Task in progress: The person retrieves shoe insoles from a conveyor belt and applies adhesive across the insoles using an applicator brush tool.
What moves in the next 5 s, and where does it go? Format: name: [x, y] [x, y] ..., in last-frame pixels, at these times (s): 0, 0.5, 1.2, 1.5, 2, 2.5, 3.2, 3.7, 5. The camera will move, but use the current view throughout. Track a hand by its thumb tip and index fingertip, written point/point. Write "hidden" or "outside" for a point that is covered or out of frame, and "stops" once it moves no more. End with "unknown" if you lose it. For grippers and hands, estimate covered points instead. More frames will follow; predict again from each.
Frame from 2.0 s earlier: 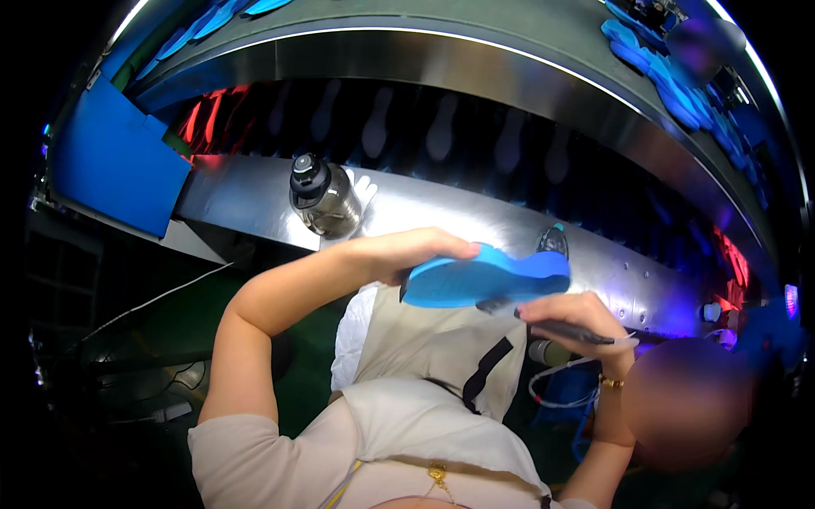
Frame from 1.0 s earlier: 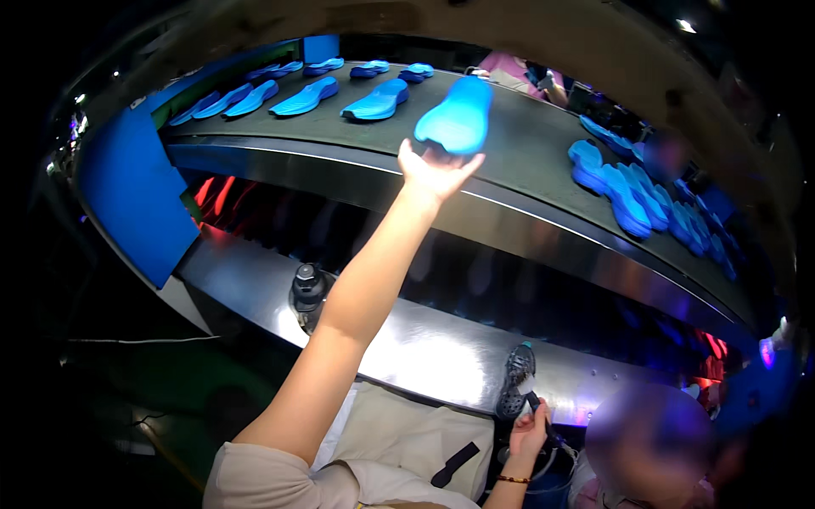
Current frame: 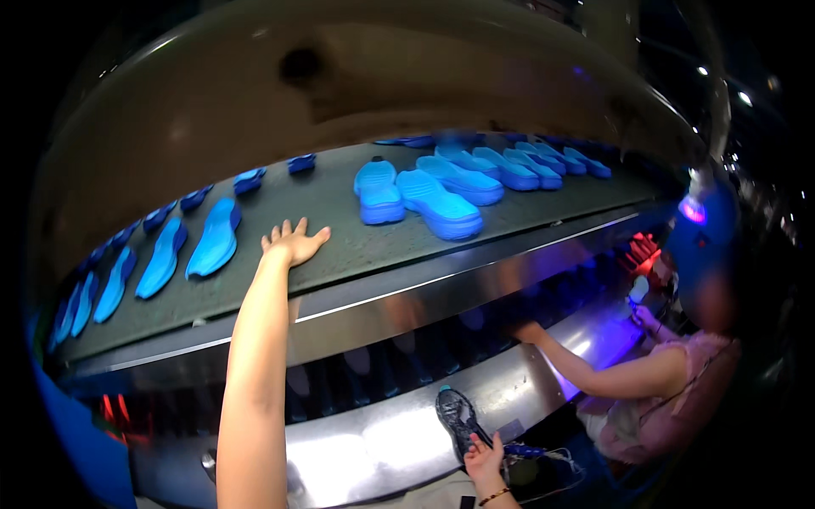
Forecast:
blue shoe sole: [378, 191] [378, 191] [378, 191] [378, 191] [378, 191] [372, 207] [362, 205] [359, 206] [358, 214]
blue shoe sole: [439, 204] [439, 204] [439, 204] [439, 204] [439, 204] [432, 204] [409, 193] [409, 193] [466, 175]
blue shoe sole: [460, 179] [460, 179] [460, 179] [460, 179] [460, 179] [460, 179] [453, 177] [457, 172] [544, 179]
black applicator brush with tube: [478, 436] [474, 437] [478, 434] [476, 433] [490, 420] [503, 429] stops
left hand: [331, 233]/[302, 219] [294, 218]/[302, 209] [311, 219]/[318, 220] [314, 213]/[314, 222] [321, 209]/[318, 229] [377, 212]/[371, 201] [377, 217]/[371, 211] [370, 217]/[363, 214] [345, 179]/[339, 186]
right hand: [496, 431]/[477, 435] [485, 435]/[475, 434] [491, 434]/[473, 435] [492, 438]/[475, 434] [504, 412]/[488, 416] [442, 237]/[454, 208] [458, 193]/[473, 188] [455, 182]/[469, 183] [478, 202]/[462, 195]

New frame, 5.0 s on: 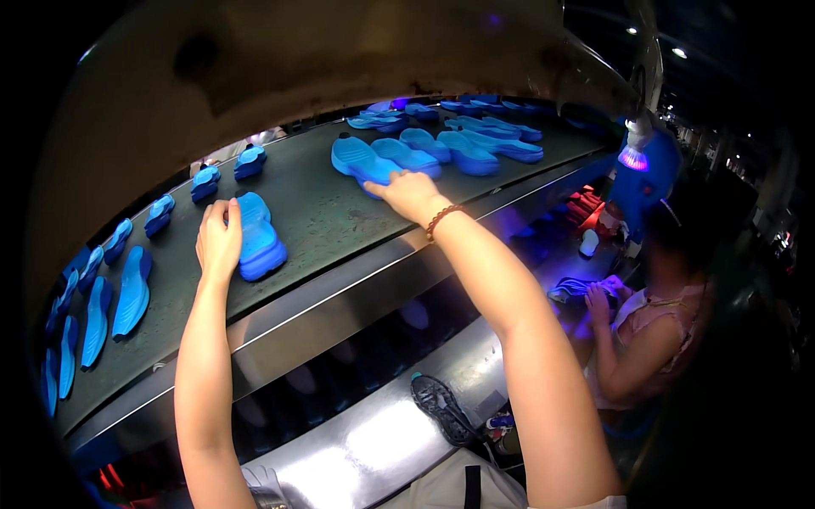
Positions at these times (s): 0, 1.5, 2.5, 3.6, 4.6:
blue shoe sole: [257, 235] [283, 378] [365, 457] [407, 474] [384, 472]
blue shoe sole: [365, 165] [417, 167] stops
black applicator brush with tube: [463, 426] [463, 426] [455, 382] [441, 446] [455, 504]
left hand: [233, 201]/[231, 210] [334, 462]/[320, 455] [385, 493]/[384, 486] [350, 469]/[405, 438] [337, 466]/[393, 442]
right hand: [384, 192]/[366, 188] [453, 454]/[441, 454] [447, 378]/[447, 373] [440, 434]/[430, 425] [442, 476]/[430, 468]

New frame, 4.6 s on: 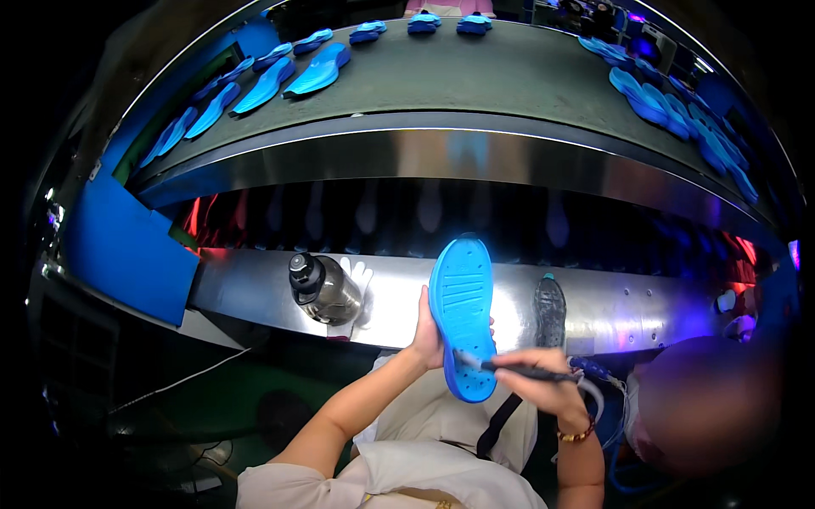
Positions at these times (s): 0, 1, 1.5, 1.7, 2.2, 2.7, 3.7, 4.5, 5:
blue shoe sole: [463, 317] [457, 296] [447, 296] [436, 297] [415, 311] [450, 299] [430, 260] [502, 248] [533, 285]
black applicator brush with tube: [514, 369] [521, 334] [521, 337] [509, 334] [484, 341] [512, 338] [520, 368] [522, 354] [531, 363]
left hand: [426, 289]/[486, 301] [396, 276]/[476, 274] [413, 286]/[466, 283] [409, 289]/[449, 291] [396, 297]/[427, 299] [427, 285]/[467, 287] [364, 253]/[455, 243] [444, 271]/[487, 267] [492, 276]/[515, 291]
right hand: [509, 350]/[506, 336] [507, 345]/[503, 329] [507, 349]/[505, 335] [489, 336]/[487, 323] [461, 342]/[461, 330] [497, 338]/[495, 328] [508, 367]/[506, 353] [509, 359]/[504, 342] [516, 368]/[512, 352]

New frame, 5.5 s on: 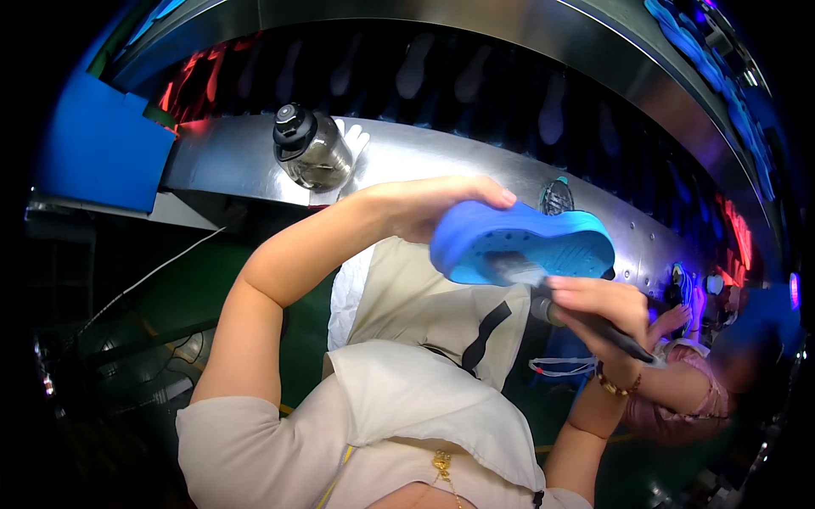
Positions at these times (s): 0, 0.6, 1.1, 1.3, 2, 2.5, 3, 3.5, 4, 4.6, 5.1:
blue shoe sole: [522, 246] [462, 192] [444, 186] [455, 201] [481, 137] [505, 128] [530, 171] [494, 262] [516, 232] outside outside
black applicator brush with tube: [579, 314] [567, 318] [497, 312] [547, 276] [543, 263] [545, 287] [504, 331] [533, 335] [546, 261] [580, 270] [603, 212]
left hand: [512, 200]/[514, 226] [411, 123]/[482, 151] [392, 132]/[477, 146] [387, 129]/[493, 148] [409, 122]/[491, 126] [426, 132]/[496, 135] [472, 141]/[517, 162] [498, 225]/[492, 242] [477, 204]/[503, 220] outside outside
right hand: [554, 320]/[554, 307] [550, 313]/[559, 295] [487, 295]/[489, 288] [512, 282]/[517, 267] [534, 277]/[538, 253] [525, 288]/[530, 267] [498, 330]/[498, 318] [525, 332]/[516, 322] [553, 266]/[545, 252] [589, 270]/[581, 254] [602, 199]/[635, 170]

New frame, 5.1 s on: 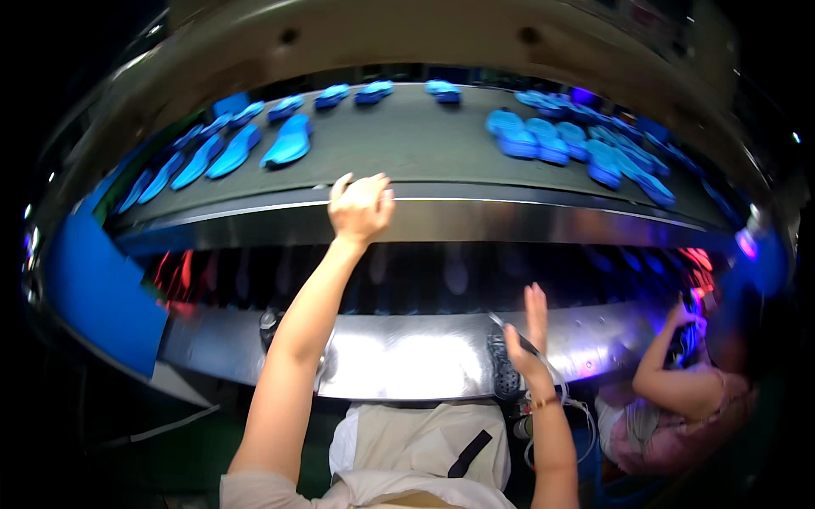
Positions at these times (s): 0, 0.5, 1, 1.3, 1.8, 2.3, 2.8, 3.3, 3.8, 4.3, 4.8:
blue shoe sole: [511, 134] [511, 134] [511, 134] [511, 134] [501, 132] [441, 172] [438, 390] [455, 389] [425, 372] [447, 378] [414, 344]
black applicator brush with tube: [516, 336] [495, 255] [499, 253] [501, 254] [504, 255] [532, 292] [540, 357] [497, 347] [482, 416] [491, 382] [508, 392]
left hand: [387, 191]/[386, 180] [416, 416]/[417, 428] [419, 437]/[430, 460] [400, 461]/[420, 488] [520, 152]/[516, 124] [413, 171]/[408, 172] [426, 375]/[455, 378] [414, 363]/[471, 368] [384, 350]/[444, 354] [398, 350]/[457, 351] [358, 338]/[435, 322]
right hand: [512, 326]/[528, 290] [487, 246]/[504, 210] [490, 247]/[507, 209] [491, 251]/[512, 210] [496, 256]/[519, 215] [527, 288]/[531, 265] [537, 361]/[536, 350] [488, 348]/[486, 340] [470, 416]/[464, 404] [480, 394]/[473, 380] [490, 413]/[487, 400]

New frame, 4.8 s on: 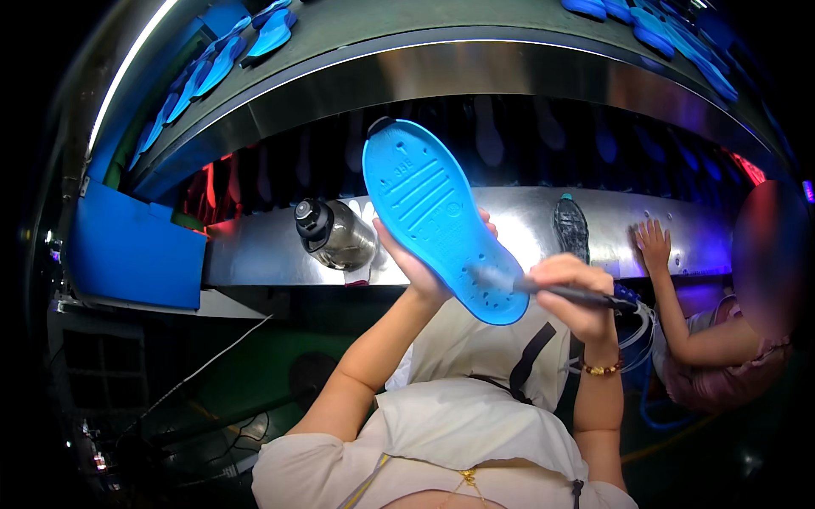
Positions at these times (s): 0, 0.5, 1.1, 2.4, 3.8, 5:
blue shoe sole: [442, 221] [438, 204] [540, 245] [484, 267] [492, 196] [521, 282]
black applicator brush with tube: [555, 290] [547, 317] [538, 319] [553, 279] [541, 306] [557, 331]
left hand: [369, 219]/[465, 193] [361, 192]/[463, 172] [475, 243]/[515, 247] [438, 217]/[505, 226] [442, 211]/[491, 200] [500, 253]/[511, 266]
right hand: [532, 314]/[528, 298] [539, 320]/[535, 304] [526, 332]/[519, 315] [537, 286]/[535, 270] [524, 311]/[523, 291] [554, 332]/[541, 326]

